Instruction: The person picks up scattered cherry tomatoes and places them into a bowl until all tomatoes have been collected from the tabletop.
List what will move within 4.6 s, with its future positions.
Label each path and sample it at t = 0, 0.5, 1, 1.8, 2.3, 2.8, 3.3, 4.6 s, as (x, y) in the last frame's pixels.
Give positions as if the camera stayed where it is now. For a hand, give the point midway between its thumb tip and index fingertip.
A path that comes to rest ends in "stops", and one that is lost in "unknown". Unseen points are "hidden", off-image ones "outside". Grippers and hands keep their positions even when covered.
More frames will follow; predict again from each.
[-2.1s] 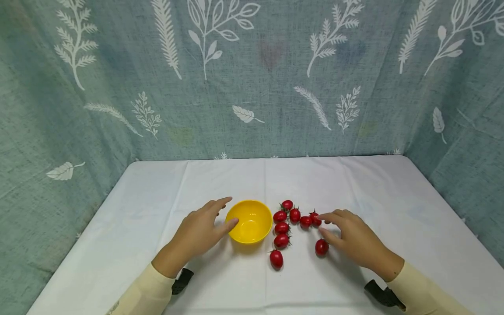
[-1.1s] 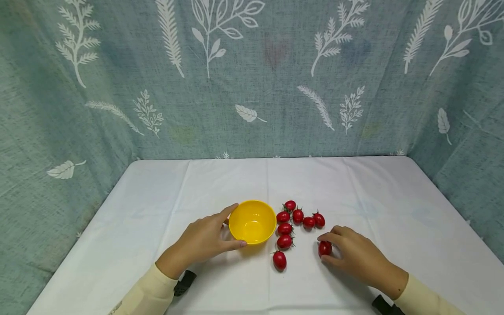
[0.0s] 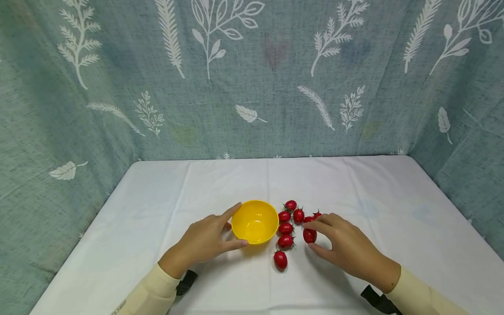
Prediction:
red cherry tomato: (310, 235) (288, 225) (270, 223) (262, 220) (260, 222) (259, 224) stops
right hand: (297, 238) (277, 228) (259, 224) (251, 222) (250, 223) (248, 226) (247, 225) (266, 220)

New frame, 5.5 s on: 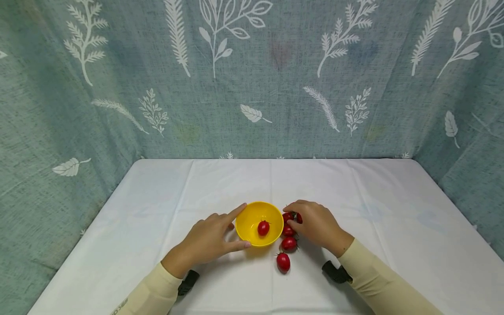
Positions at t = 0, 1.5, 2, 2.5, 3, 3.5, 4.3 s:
red cherry tomato: (287, 218) (287, 216) (288, 213) (287, 211) (283, 210) (277, 213) (269, 217)
right hand: (276, 218) (276, 219) (278, 215) (278, 213) (274, 212) (267, 216) (259, 220)

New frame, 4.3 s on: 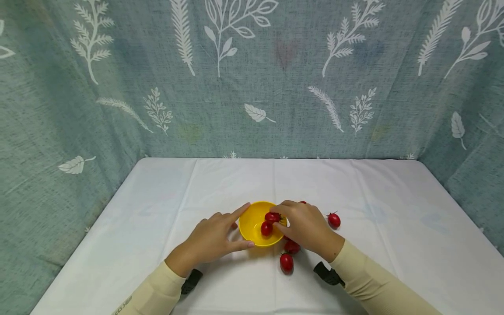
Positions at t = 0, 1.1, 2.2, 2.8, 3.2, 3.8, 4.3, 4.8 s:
right hand: (262, 220) (256, 224) (264, 218) (291, 216) (310, 217) (322, 217) (325, 220) (326, 220)

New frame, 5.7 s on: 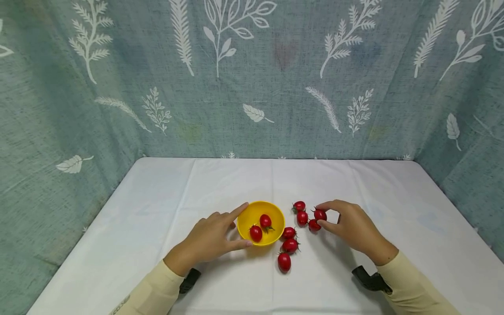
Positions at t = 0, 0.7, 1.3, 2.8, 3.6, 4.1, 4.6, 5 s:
red cherry tomato: (320, 214) (293, 212) (274, 219) (266, 226) (269, 231) stops
right hand: (308, 217) (281, 215) (261, 220) (254, 228) (262, 222) (278, 213) (290, 210) (293, 213)

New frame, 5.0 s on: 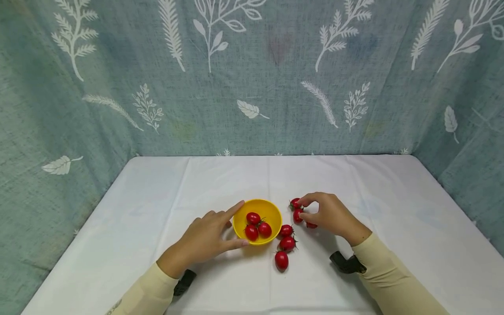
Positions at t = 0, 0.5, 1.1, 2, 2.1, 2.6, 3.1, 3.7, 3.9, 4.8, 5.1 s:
red cherry tomato: (298, 216) (298, 216) (298, 217) (298, 213) (298, 212) (293, 209) (279, 212) (263, 217) (260, 218) (256, 220) (257, 222)
right hand: (289, 211) (288, 215) (285, 219) (285, 214) (285, 213) (281, 211) (267, 214) (252, 219) (248, 219) (249, 220) (261, 213)

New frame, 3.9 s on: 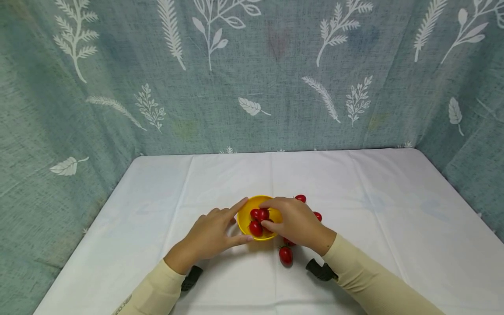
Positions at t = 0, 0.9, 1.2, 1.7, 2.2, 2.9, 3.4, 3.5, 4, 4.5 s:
right hand: (251, 216) (253, 217) (264, 210) (279, 201) (287, 200) (290, 207) stops

